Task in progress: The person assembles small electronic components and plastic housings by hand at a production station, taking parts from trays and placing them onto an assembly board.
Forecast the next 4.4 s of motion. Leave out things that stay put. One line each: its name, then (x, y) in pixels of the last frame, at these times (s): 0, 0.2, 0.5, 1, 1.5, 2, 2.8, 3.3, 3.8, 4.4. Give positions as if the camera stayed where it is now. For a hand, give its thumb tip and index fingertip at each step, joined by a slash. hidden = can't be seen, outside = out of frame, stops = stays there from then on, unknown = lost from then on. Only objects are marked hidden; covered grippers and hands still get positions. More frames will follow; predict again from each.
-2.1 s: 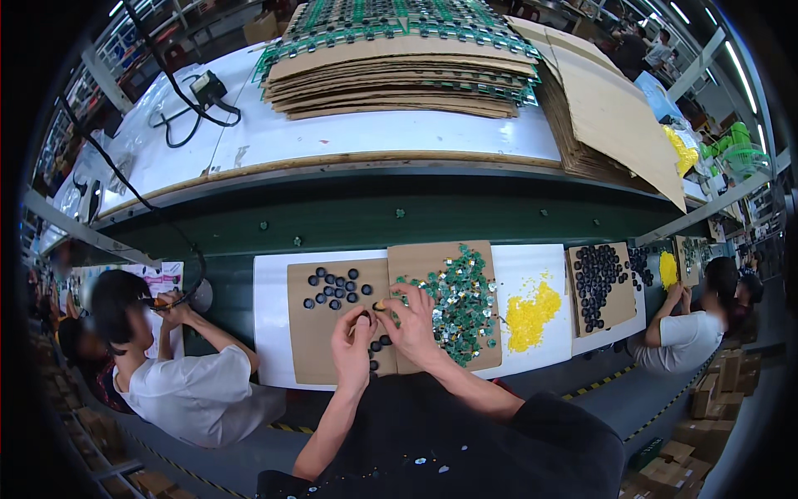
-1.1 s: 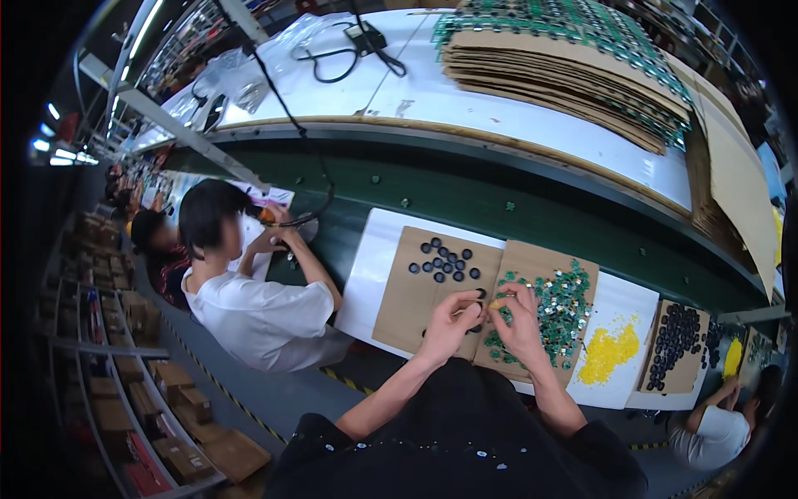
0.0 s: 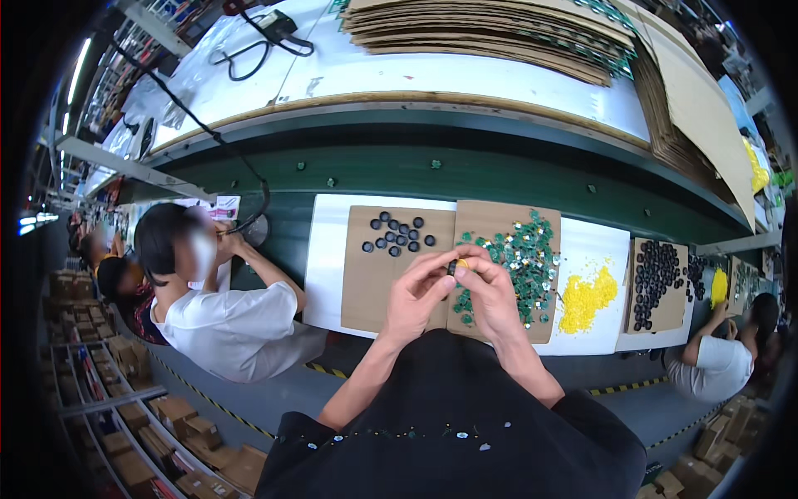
black round plastic housing: (453, 267) (454, 270) (454, 275) (456, 271) (406, 257) (422, 260) (426, 282) (424, 273) (442, 277) (445, 274)
small green circuit board: hidden hidden hidden hidden hidden hidden (445, 269) (464, 250) (487, 266) hidden
left hand: (454, 284)/(458, 257) (453, 287)/(458, 258) (455, 293)/(459, 262) (449, 287)/(455, 266) (395, 260)/(402, 243) (411, 265)/(417, 246) (430, 271)/(433, 246) (427, 280)/(427, 250) (433, 277)/(442, 263) (457, 282)/(458, 263)
right hand: (461, 273)/(457, 277) (461, 275)/(458, 282) (463, 278)/(460, 286) (460, 281)/(459, 281) (474, 248)/(480, 240) (470, 235)/(476, 232) (454, 274)/(459, 270) (469, 256)/(464, 253) (486, 266)/(491, 260) (487, 247)/(460, 248)

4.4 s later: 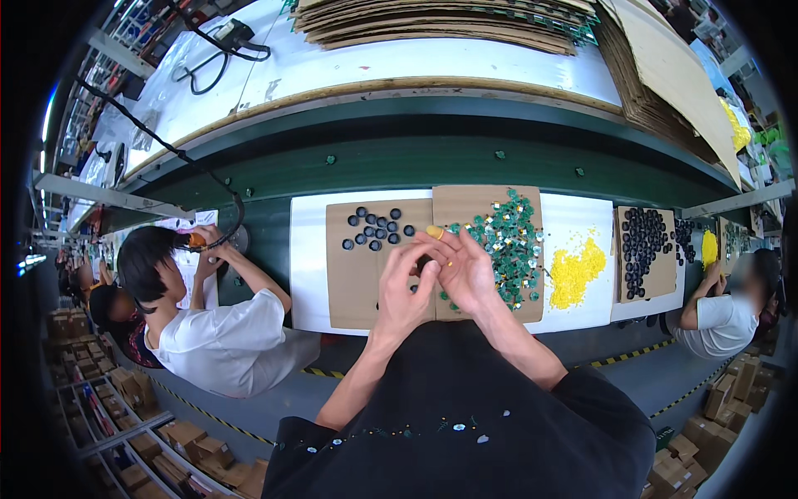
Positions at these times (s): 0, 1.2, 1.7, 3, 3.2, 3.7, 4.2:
black round plastic housing: (424, 262) (427, 264) (429, 268) (434, 268) (433, 270) (419, 267) (394, 255)
left hand: (437, 268)/(435, 249) (425, 265)/(429, 258) (424, 268)/(431, 261) (435, 282)/(440, 253) (434, 285)/(439, 256) (411, 272)/(419, 253) (383, 261)/(387, 235)
right hand: (464, 230)/(436, 234) (439, 263)/(442, 255) (435, 264)/(435, 260) (446, 269)/(444, 281) (442, 273)/(441, 285) (429, 282)/(427, 272) (485, 219)/(486, 208)

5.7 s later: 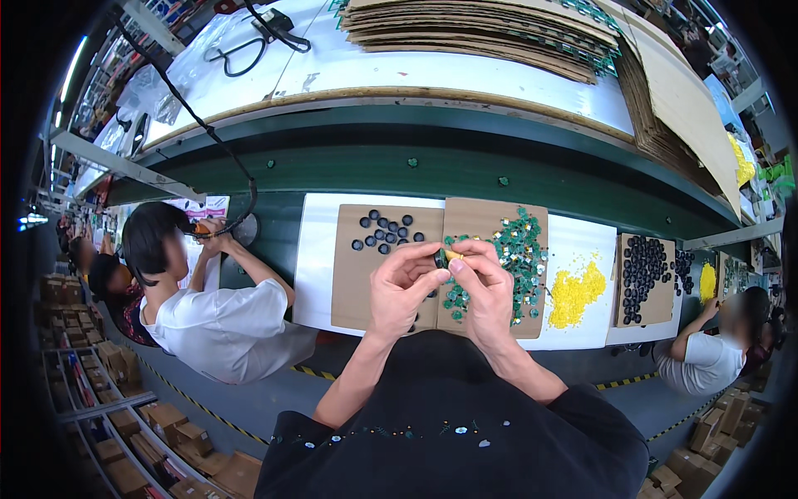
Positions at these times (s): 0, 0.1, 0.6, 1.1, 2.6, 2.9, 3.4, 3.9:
black round plastic housing: (440, 258) (441, 259) (435, 253) (433, 256) (509, 183) stops
black round plastic housing: (357, 245) (357, 245) (357, 245) (357, 245) (356, 257) (391, 279) (427, 268) (446, 277)
small green circuit board: (444, 257) (443, 258) (435, 253) (433, 255) (509, 183) stops
left hand: (443, 277)/(436, 245) (443, 278)/(436, 246) (436, 269)/(433, 241) (433, 263)/(435, 243) (356, 256)/(355, 251) (388, 280)/(391, 270) (415, 272)/(423, 256) (439, 285)/(440, 256)
right hand: (452, 266)/(448, 268) (454, 265)/(449, 269) (451, 262)/(451, 258) (447, 260)/(447, 252) (561, 277)/(563, 274) (561, 268)/(563, 269) (563, 269)/(564, 269) (468, 277)/(467, 276)

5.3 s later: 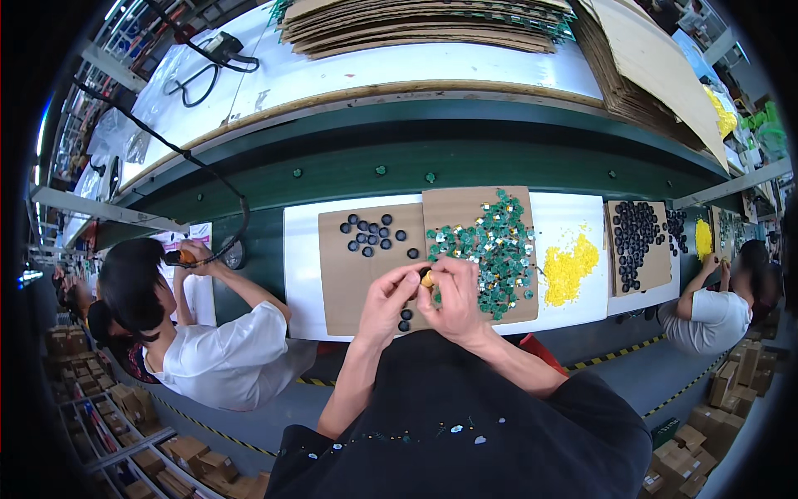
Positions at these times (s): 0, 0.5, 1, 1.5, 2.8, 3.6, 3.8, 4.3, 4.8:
black round plastic housing: (424, 273) (379, 255) (386, 266) (400, 268) (414, 269) (405, 256) (402, 249) (476, 160) (452, 170)
small green circuit board: hidden hidden hidden (446, 241) (420, 263) (409, 260) (407, 258) (430, 212) (452, 170)
tiny yellow plastic button: (425, 279) (383, 263) (393, 269) (409, 269) hidden hidden hidden hidden hidden
left hand: (411, 278)/(421, 261) (374, 266)/(373, 238) (384, 274)/(385, 243) (399, 273)/(402, 245) (415, 280)/(413, 252) (409, 269)/(410, 245) (407, 267)/(406, 246) (376, 291)/(367, 276) (347, 256)/(346, 254)
right hand: (422, 286)/(426, 273) (464, 226)/(468, 220) (463, 228)/(472, 227) (452, 252)/(450, 246) (434, 279)/(437, 276) (430, 273)/(428, 261) (424, 264)/(423, 250) (479, 175)/(480, 173) (534, 219)/(537, 213)

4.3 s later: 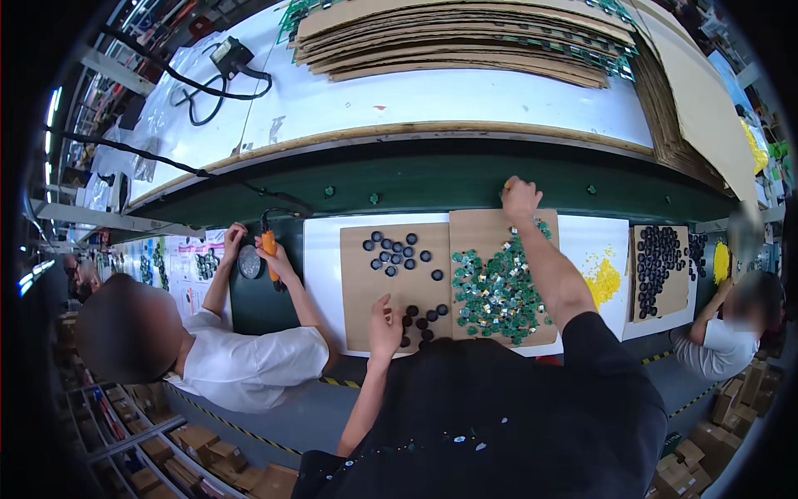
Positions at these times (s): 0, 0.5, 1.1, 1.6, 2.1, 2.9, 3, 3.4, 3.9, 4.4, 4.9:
black round plastic housing: (507, 187) (483, 200) stops
black round plastic housing: (375, 263) (372, 270) (403, 301) (435, 299) (439, 314) (446, 305) (451, 306) (448, 300) (418, 288) (426, 292) (434, 299)
small green circuit board: (459, 245) (483, 200) stops
tiny yellow plastic button: hidden hidden hidden hidden (443, 310) (451, 298) (453, 300) (448, 305) (420, 292) (429, 297) (438, 303)
left hand: (397, 311)/(388, 295) (367, 271)/(367, 269) (396, 300)/(398, 288) (423, 302)/(427, 283) (431, 310)/(432, 289) (451, 316)/(429, 287) (451, 316)/(432, 287) (436, 298)/(447, 280) (409, 294)/(413, 267) (417, 300)/(424, 271) (436, 315)/(433, 279)
right hand: (505, 192)/(506, 189) (558, 240)/(562, 235) (582, 264)/(582, 262) (530, 257)/(531, 257) (449, 314)/(451, 310) (460, 304)/(453, 305) (462, 303)/(455, 303) (452, 308)/(453, 299) (504, 238)/(511, 231) (512, 244)/(514, 234) (470, 289)/(469, 280)

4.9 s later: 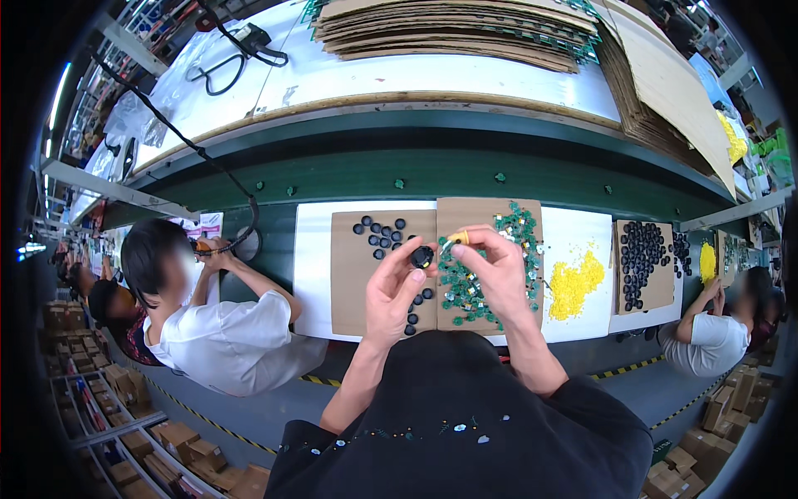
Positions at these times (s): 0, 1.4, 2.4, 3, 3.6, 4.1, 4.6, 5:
black round plastic housing: (421, 257) (435, 260) (418, 238) (491, 167) (484, 175) stops
black round plastic housing: hidden hidden hidden (392, 308) (389, 303) (387, 295) (407, 281) (428, 277)
small green circuit board: (446, 247) (437, 259) (419, 236) (489, 167) (484, 175) stops
left hand: (423, 274)/(421, 241) (436, 281)/(431, 246) (418, 268)/(419, 251) (385, 304)/(380, 294) (389, 305)/(389, 296) (384, 296)/(384, 291) (400, 284)/(403, 272) (421, 286)/(425, 262)
right hand: (456, 252)/(455, 244) (443, 280)/(440, 274) (430, 263)/(430, 255) (503, 182)/(504, 180) (564, 254)/(565, 249) (572, 253)/(572, 252) (573, 249)/(573, 251) (529, 243)/(531, 238)

